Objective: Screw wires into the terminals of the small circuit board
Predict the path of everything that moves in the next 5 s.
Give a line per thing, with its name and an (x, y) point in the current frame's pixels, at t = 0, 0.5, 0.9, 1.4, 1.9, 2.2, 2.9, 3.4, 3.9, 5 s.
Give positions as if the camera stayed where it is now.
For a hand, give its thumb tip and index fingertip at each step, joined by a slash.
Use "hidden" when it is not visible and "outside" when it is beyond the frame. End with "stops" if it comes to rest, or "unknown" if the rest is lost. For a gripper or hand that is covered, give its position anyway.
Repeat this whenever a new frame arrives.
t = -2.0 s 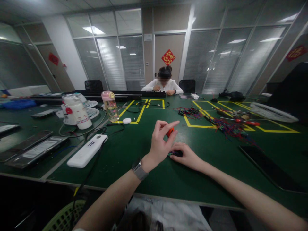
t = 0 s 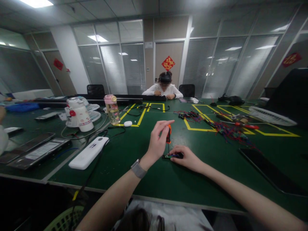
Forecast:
left hand: (169, 127)/(174, 122) (166, 125)/(169, 121) (169, 127)/(169, 123) (174, 131)/(175, 126) (173, 130)/(172, 128) (170, 129)/(175, 122) (173, 131)/(179, 125) (175, 131)/(176, 129) (173, 129)/(180, 125) (179, 131)/(171, 131)
right hand: (171, 159)/(168, 157) (172, 159)/(168, 157) (171, 159)/(168, 157) (171, 159)/(168, 157) (171, 159)/(168, 157) (171, 159)/(168, 158) (170, 156)/(168, 149) (168, 147)/(169, 139) (167, 142)/(170, 138) (169, 144)/(166, 141)

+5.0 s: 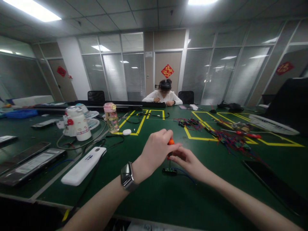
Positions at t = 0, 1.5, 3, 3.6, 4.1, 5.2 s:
left hand: (180, 144)/(171, 143) (181, 142)/(182, 139) (172, 140)/(177, 131) (171, 142)/(177, 137) (169, 140)/(175, 136) (173, 144)/(175, 140)
right hand: (170, 158)/(167, 153) (170, 155)/(170, 142) (171, 173)/(170, 172) stops

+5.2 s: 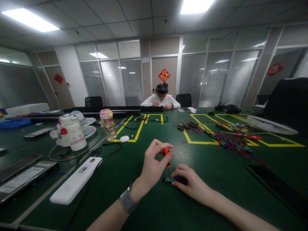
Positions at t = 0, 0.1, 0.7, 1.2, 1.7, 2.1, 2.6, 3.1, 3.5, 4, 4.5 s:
left hand: (172, 152)/(174, 147) (169, 150)/(173, 145) (168, 149)/(173, 141) (171, 151)/(173, 143) (171, 151)/(174, 146) (171, 152)/(173, 145) (170, 151)/(174, 145) (169, 151)/(174, 141) (168, 151)/(173, 143) (168, 150)/(174, 141) (170, 152)/(177, 146)

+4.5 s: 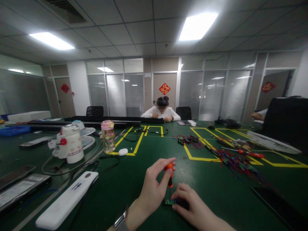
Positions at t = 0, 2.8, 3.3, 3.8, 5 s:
orange and black screwdriver: (170, 180) (170, 178) (169, 178) (169, 180) (170, 169)
left hand: (171, 169)/(177, 162) (176, 174)/(178, 167) (176, 175)/(178, 167) (168, 168)/(176, 161) (172, 156)/(177, 150)

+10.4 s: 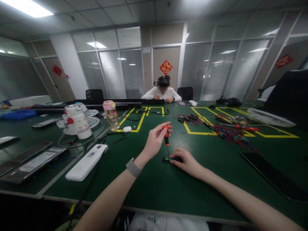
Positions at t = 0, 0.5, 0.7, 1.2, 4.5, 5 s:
left hand: (168, 129)/(172, 124) (169, 131)/(173, 125) (174, 135)/(176, 129) (172, 133)/(176, 129) unknown
right hand: (171, 161)/(170, 161) (171, 161)/(170, 161) (171, 161)/(170, 161) (171, 161)/(170, 161) (169, 144)/(169, 130) (171, 144)/(171, 129)

